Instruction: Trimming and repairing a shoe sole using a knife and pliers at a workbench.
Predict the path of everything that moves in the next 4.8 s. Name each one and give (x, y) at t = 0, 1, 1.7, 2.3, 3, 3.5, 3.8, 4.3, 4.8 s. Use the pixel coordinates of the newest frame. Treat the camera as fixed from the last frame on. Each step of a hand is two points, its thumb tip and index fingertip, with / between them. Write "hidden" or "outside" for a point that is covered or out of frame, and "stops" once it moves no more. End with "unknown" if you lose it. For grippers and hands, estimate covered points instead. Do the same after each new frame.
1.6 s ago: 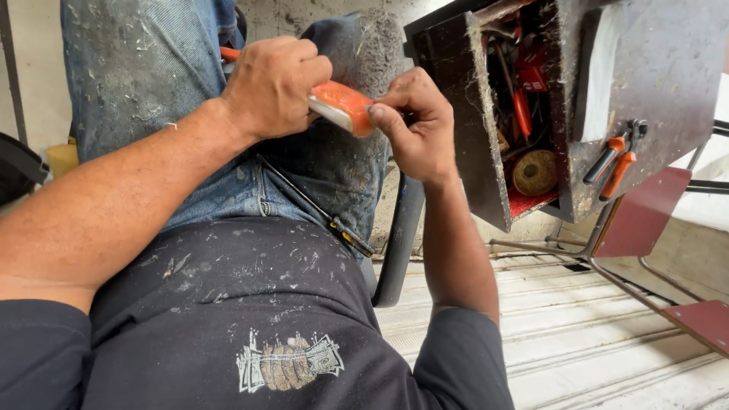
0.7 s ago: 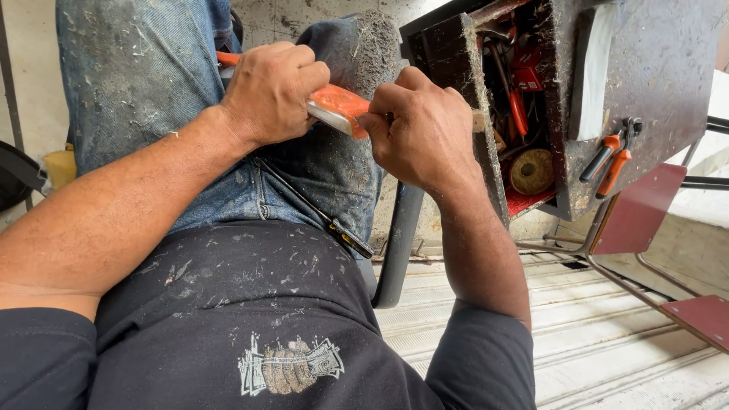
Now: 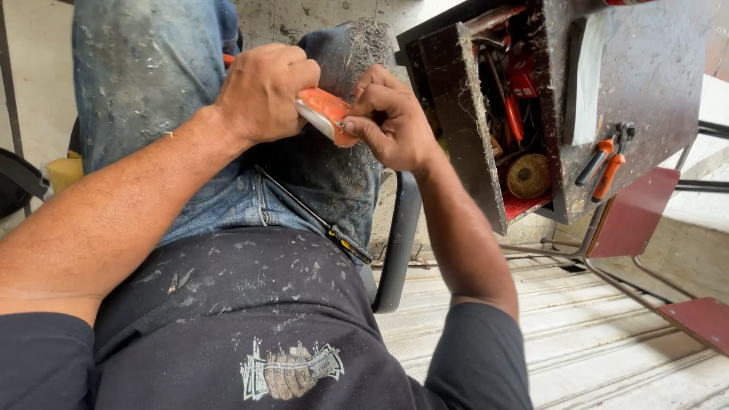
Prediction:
blue sneaker with orange sole: (321, 114) (308, 106) (310, 97) (305, 98) (309, 90) (313, 88) (311, 94) (321, 110) (305, 102)
knife with wooden handle: (376, 117) (338, 115) (354, 102) (354, 131) (365, 100) (374, 78) (383, 115) (379, 102) (380, 64)
left hand: (309, 89)/(293, 92) (312, 92)/(290, 86) (320, 100)/(293, 82) (322, 108)/(290, 80) (319, 111)/(293, 67) (317, 106)/(302, 59) (328, 97)/(329, 69) (354, 63)/(342, 64) (349, 38)/(324, 50)
right hand: (345, 125)/(356, 126) (310, 151)/(336, 106) (311, 114)/(329, 96) (317, 132)/(329, 95) (350, 79)/(350, 86) (361, 59)/(357, 74) (351, 111)/(354, 92) (355, 84)/(352, 62) (358, 48)/(350, 55)

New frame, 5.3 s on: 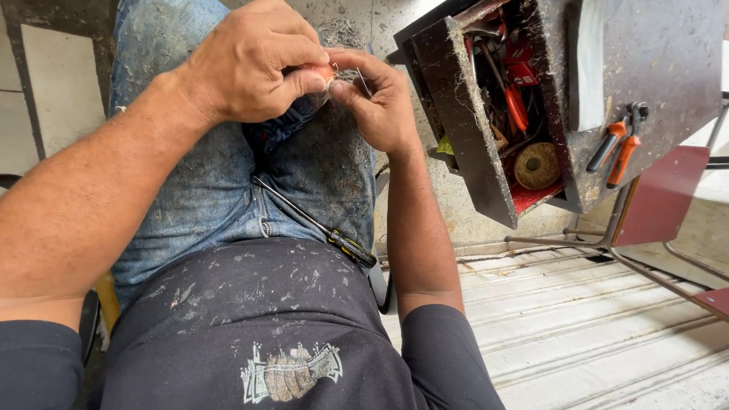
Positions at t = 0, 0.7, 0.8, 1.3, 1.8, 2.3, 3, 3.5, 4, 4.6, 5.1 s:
blue sneaker with orange sole: (298, 108) (299, 107) (300, 106) (293, 101) (297, 103) (288, 93) (290, 104) (303, 124) (283, 113) (276, 110) (270, 102)
knife with wooden handle: (364, 83) (353, 69) (355, 63) (356, 59) (367, 59) (342, 60) (359, 56) (495, 90) (601, 116) stops
black and yellow screwdriver: (322, 229) (322, 229) (322, 229) (322, 229) (322, 229) (322, 229) (322, 229) (322, 229) (326, 225) (353, 219) (333, 158)
left hand: (329, 74)/(324, 70) (340, 33)/(313, 53) (336, 31)/(311, 52) (339, 24)/(312, 48) (331, 37)/(309, 50) (307, 44)/(302, 44) (311, 49)/(305, 47) (323, 77)/(314, 88) (279, 78)/(288, 87) (292, 71)/(278, 75) (297, 66)/(280, 71)
right hand: (329, 84)/(324, 66) (337, 55)/(327, 50) (338, 53)/(327, 51) (336, 57)/(327, 60) (330, 61)/(327, 58) (324, 52)/(316, 55) (339, 68)/(363, 49) (615, 111)/(632, 93) (356, 235)/(364, 215) (372, 256)/(366, 243) (346, 194)/(337, 168)

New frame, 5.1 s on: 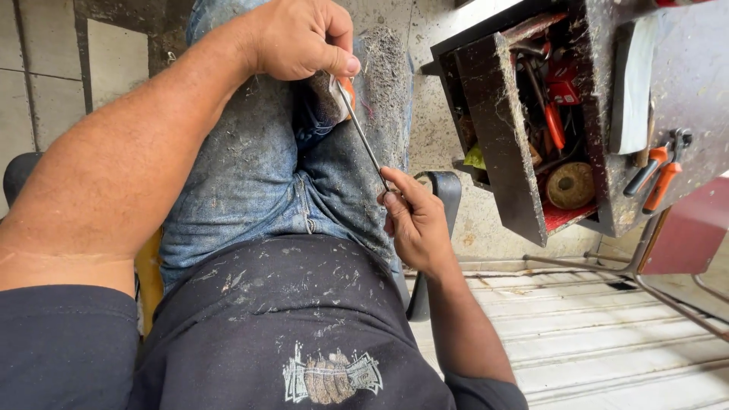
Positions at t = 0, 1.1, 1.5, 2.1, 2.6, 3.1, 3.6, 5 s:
blue sneaker with orange sole: (325, 100) (328, 91) (329, 87) (327, 89) (331, 96) (329, 89) (333, 92) (292, 113)
black and yellow screwdriver: (374, 159) (392, 104) (400, 90) (392, 73) (385, 121) (399, 142) (389, 123) (339, 152)
left hand: (354, 67)/(338, 71) (364, 46)/(345, 50) (364, 44)/(344, 51) (361, 49)/(342, 52) (350, 61)/(344, 67) (363, 61)/(341, 65) (352, 67)/(338, 65) (304, 56)/(255, 55)
right hand: (390, 194)/(383, 168) (429, 148)/(398, 114) (435, 132)/(397, 101) (435, 119)/(399, 74) (405, 163)/(393, 130) (421, 191)/(409, 153) (415, 167)/(398, 133) (348, 192)/(345, 158)

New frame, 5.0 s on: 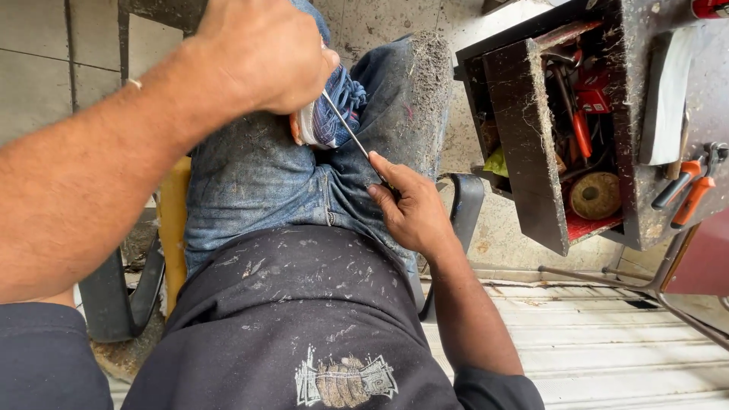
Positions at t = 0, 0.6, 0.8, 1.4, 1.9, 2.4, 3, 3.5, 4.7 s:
blue sneaker with orange sole: (325, 108) (324, 96) (323, 96) (331, 101) (328, 99) (338, 113) (334, 124) (382, 99) (390, 131)
black and yellow screwdriver: (363, 150) (358, 158) (359, 155) (373, 155) (377, 151) (401, 103) (392, 61) (462, 103) (521, 132)
left hand: (341, 53)/(293, 51) (318, 56)/(291, 95) (316, 58)/(288, 97) (323, 72)/(307, 105) (320, 76)/(300, 107) (339, 92)/(314, 129) (354, 111)/(323, 145) (366, 100)/(377, 89) (458, 114)/(415, 105)
right hand: (373, 188)/(372, 155) (375, 203)/(372, 166) (382, 197)/(373, 162) (400, 202)/(384, 162) (411, 196)/(388, 161) (354, 95)/(385, 106) (359, 94)/(378, 88) (408, 105)/(435, 119) (492, 131)/(501, 132)

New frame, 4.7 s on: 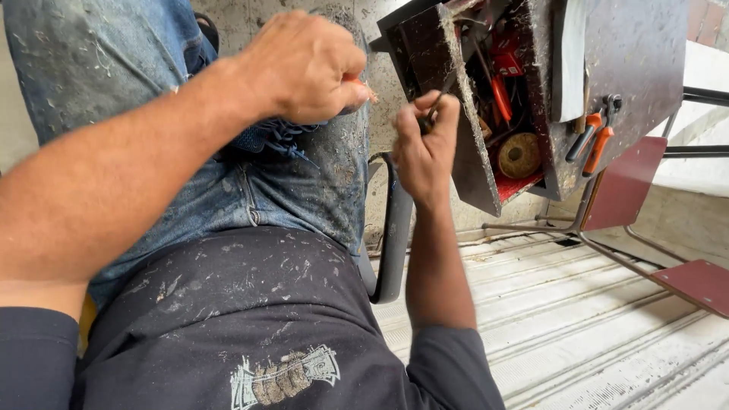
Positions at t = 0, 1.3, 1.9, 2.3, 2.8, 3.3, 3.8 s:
blue sneaker with orange sole: (302, 120) (313, 94) (305, 81) (305, 78) (300, 73) stops
black and yellow screwdriver: (435, 108) (378, 137) (378, 118) (396, 96) (392, 77) (383, 64) (382, 48)
left hand: (373, 94)/(323, 88) (326, 100)/(348, 66) (327, 85)/(306, 62) (319, 78)/(295, 57) (312, 72)/(286, 52) stops
right hand: (407, 110)/(416, 110) (388, 187)/(387, 150) (400, 163)/(388, 125) (439, 133)/(410, 96) (429, 109)/(410, 74) (418, 90)/(404, 54) (437, 83)/(401, 40)

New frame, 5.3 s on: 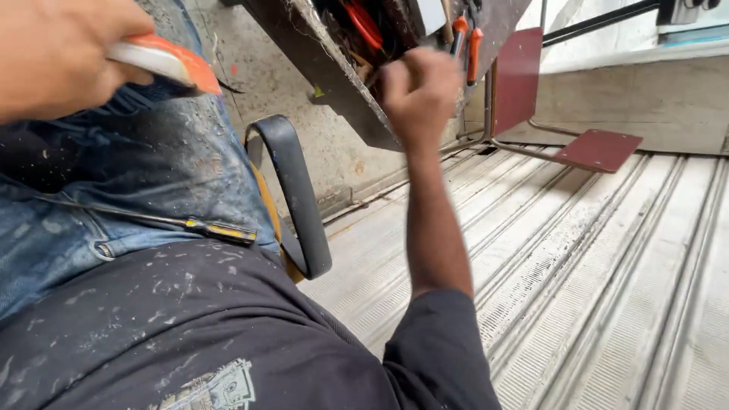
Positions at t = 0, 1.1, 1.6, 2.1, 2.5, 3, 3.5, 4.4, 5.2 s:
blue sneaker with orange sole: (142, 68) (20, 76) (4, 78) (5, 95) (13, 99) (26, 102) outside outside outside
orange-handled pincer pliers: hidden (458, 34) (515, 36) (275, 66) (264, 50) (252, 36) (263, 81) (18, 212) (156, 200)
left hand: (142, 70)/(123, 55) (199, 77)/(111, 71) (169, 61)/(121, 47) (216, 79)/(163, 42) (210, 69)/(169, 45) (217, 63)/(177, 42) (201, 91)/(165, 84) outside (40, 188)/(36, 187)
right hand: (379, 72)/(395, 59) (443, 11)/(456, 30) (506, 59)/(499, 43) (303, 89)/(289, 85) (291, 56)/(312, 68) (274, 48)/(307, 68) (279, 85)/(302, 71) (107, 228)/(79, 215) (227, 222)/(185, 217)

